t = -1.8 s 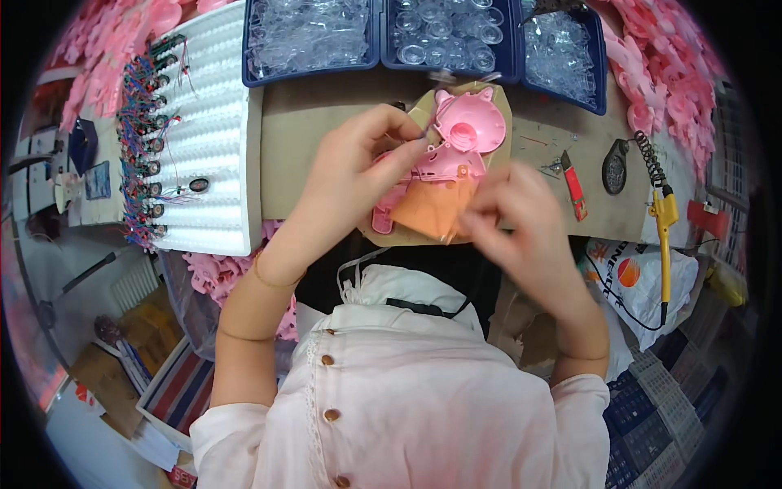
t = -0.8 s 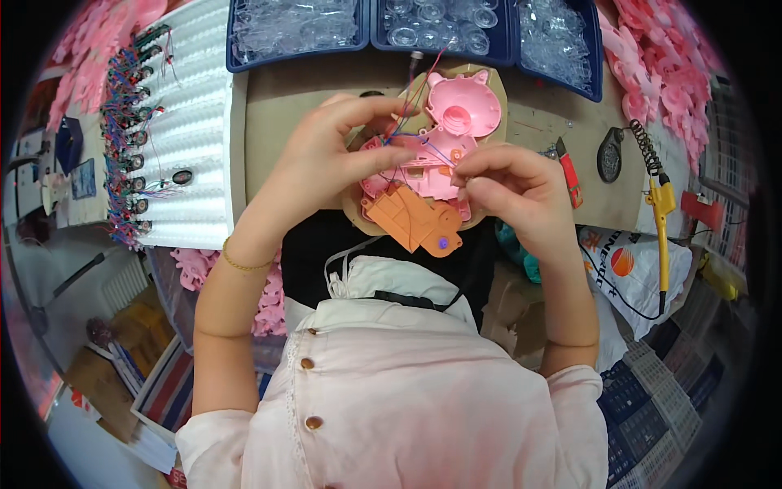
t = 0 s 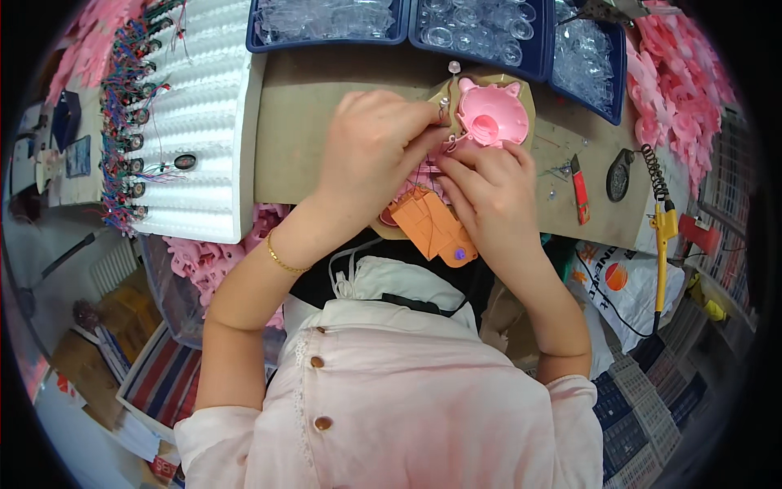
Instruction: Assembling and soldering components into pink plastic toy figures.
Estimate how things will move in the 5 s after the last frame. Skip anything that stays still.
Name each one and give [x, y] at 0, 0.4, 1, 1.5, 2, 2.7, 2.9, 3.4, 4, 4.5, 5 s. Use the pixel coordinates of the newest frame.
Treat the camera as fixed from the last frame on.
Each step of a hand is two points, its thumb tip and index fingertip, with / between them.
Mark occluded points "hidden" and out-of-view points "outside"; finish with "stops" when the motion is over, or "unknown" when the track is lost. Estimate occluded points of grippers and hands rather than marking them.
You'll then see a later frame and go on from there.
orange plastic gearbox: [433, 227] [433, 227] [433, 227] [459, 204] [442, 184] [436, 181] [442, 178] [447, 178] [470, 175] [456, 178] [456, 178]
small round speaker: [389, 100] [389, 100] [389, 100] [389, 100] [389, 100] [389, 100] [389, 100] [389, 100] [389, 100] [415, 100] [445, 102]
red and blue LED wires: [450, 116] [461, 109] [408, 98] [408, 69] [428, 86] [428, 86] [428, 86] [428, 86] [428, 86] [429, 91] [467, 182]
left hand: [442, 136]/[433, 121] [442, 138]/[437, 125] [426, 126]/[422, 112] [424, 93]/[438, 96] [370, 209]/[390, 181] [359, 224]/[384, 185] [363, 219]/[387, 183] [388, 192]/[409, 160] [446, 202]/[470, 161] [416, 133]/[401, 111] [407, 175]/[445, 148]
right hand: [448, 178]/[449, 168] [455, 171]/[454, 161] [455, 205]/[461, 181] [475, 235]/[479, 177] [479, 208]/[457, 155] [476, 212]/[451, 149] [478, 211]/[455, 148] [487, 217]/[498, 158] [486, 195]/[496, 159] [444, 95]/[432, 78] [488, 108]/[473, 80]

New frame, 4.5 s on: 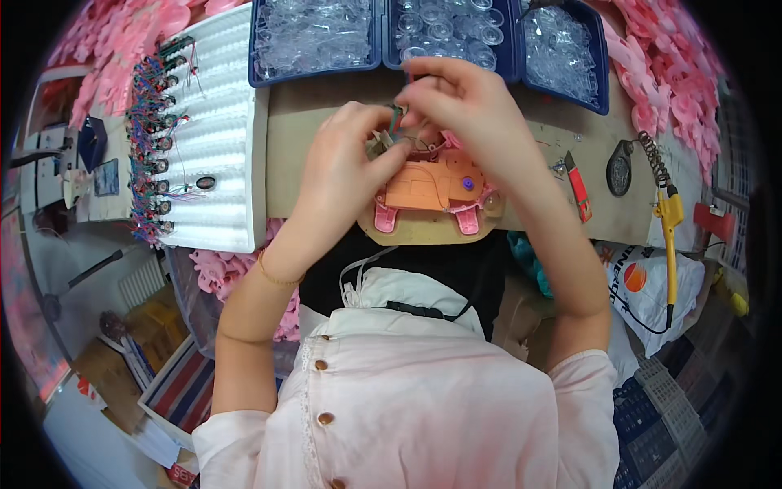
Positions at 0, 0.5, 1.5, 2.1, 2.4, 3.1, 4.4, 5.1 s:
small round speaker: [393, 120] [419, 116] [454, 139] [458, 138] stops
red and blue LED wires: [403, 108] [444, 186] [451, 171] [454, 169] [443, 174] [452, 180] [411, 187] [417, 177]
left hand: [400, 147]/[387, 129] [394, 185]/[424, 157] [412, 192]/[413, 179] [416, 187]/[411, 171] [410, 190]/[407, 170] [390, 190]/[402, 176] [403, 216]/[420, 191] [417, 223]/[439, 203]
right hand: [417, 110]/[407, 95] [459, 115]/[442, 92] [472, 139]/[468, 128] [472, 133]/[475, 128] [483, 177]/[481, 155] [495, 194]/[486, 183] [508, 199]/[508, 199] [497, 186]/[501, 178]

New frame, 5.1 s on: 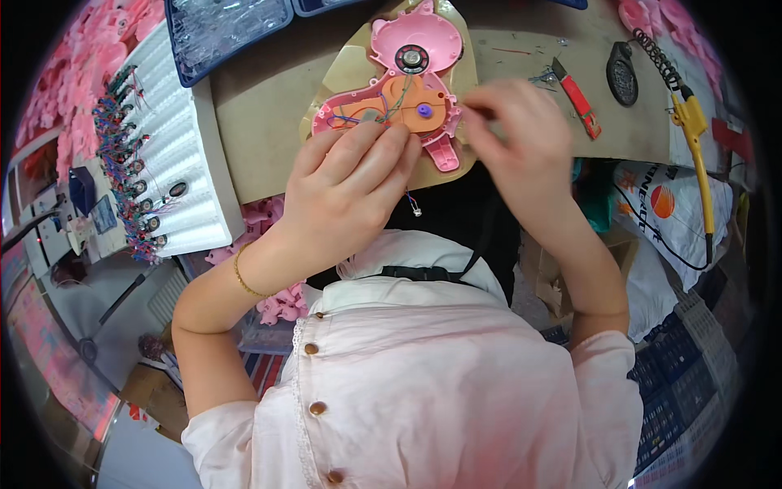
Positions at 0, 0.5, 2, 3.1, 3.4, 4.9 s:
red and blue LED wires: [376, 120] [381, 122] [392, 134] stops
small clear plastic cap: hidden hidden hidden [496, 65] [475, 128] hidden
left hand: [388, 171]/[406, 143] [387, 174]/[416, 141] [411, 193]/[422, 160] unknown
right hand: [475, 110]/[477, 100] [470, 96]/[466, 83] outside [483, 73]/[478, 39] [474, 146]/[485, 118] [396, 173]/[391, 161]

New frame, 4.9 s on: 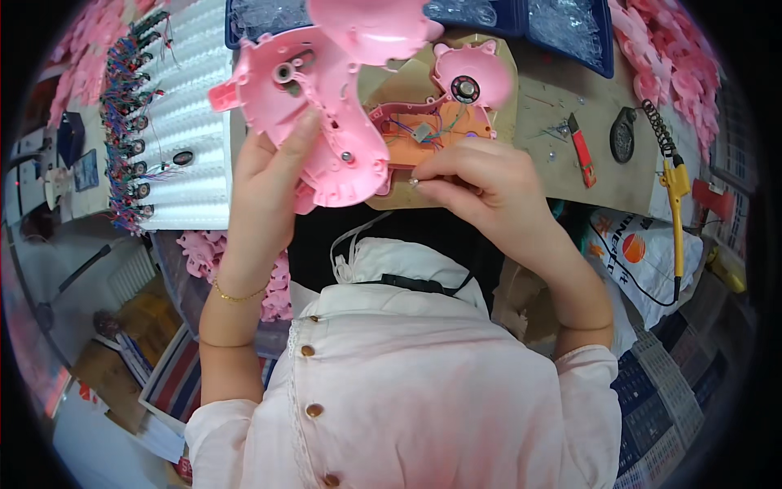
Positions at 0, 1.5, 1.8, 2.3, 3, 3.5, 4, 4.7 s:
red and blue LED wires: [428, 153] [431, 137] hidden hidden hidden hidden hidden hidden
pink pony outer shell half: [324, 104] [420, 107] [518, 150] [503, 126] [427, 108] [427, 124] [450, 107] [472, 103]
left hand: [314, 115]/[320, 95] [392, 165]/[408, 113] [432, 123]/[482, 98] [416, 160]/[430, 130] [404, 204]/[438, 168] [361, 171]/[364, 141] [438, 163]/[455, 49] [415, 171]/[461, 106]
right hand: [431, 188]/[429, 176] [475, 140]/[478, 127] [466, 174]/[437, 91] [483, 130]/[459, 95] [437, 138]/[414, 75] [457, 163]/[408, 101] [472, 150]/[467, 101] [522, 116]/[513, 104]

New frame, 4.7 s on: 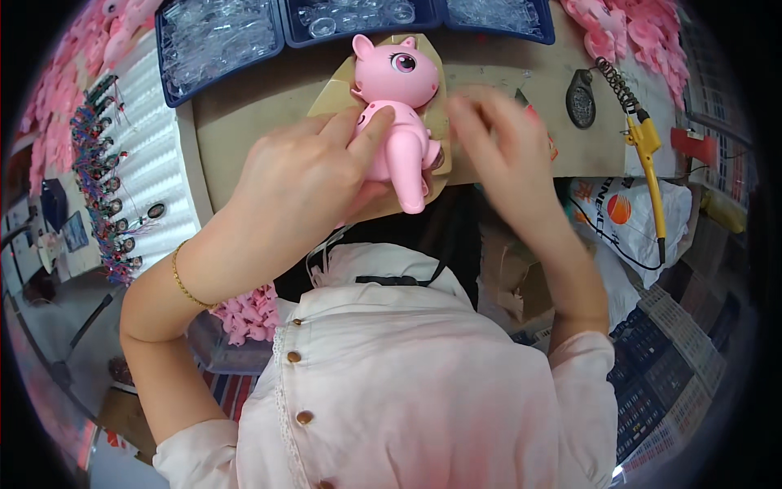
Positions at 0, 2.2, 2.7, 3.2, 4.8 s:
left hand: [358, 186]/[389, 114] [420, 147]/[407, 96] [422, 141]/[405, 78] [415, 143]/[404, 81] [386, 123]/[393, 69]

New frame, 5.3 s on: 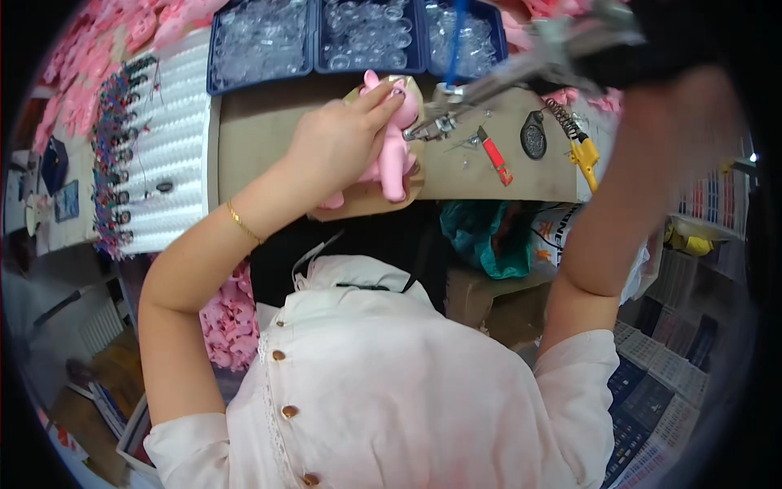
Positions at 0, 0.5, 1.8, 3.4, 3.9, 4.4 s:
pneumatic screwdriver with blue feed tube: [580, 55] [516, 104] [589, 28] [391, 24] [439, 42] [388, 45]
left hand: [377, 131]/[389, 101] [376, 128]/[390, 107] [408, 73]/[408, 63] [347, 235]/[353, 194] [357, 241]/[358, 199] [346, 237]/[353, 199]

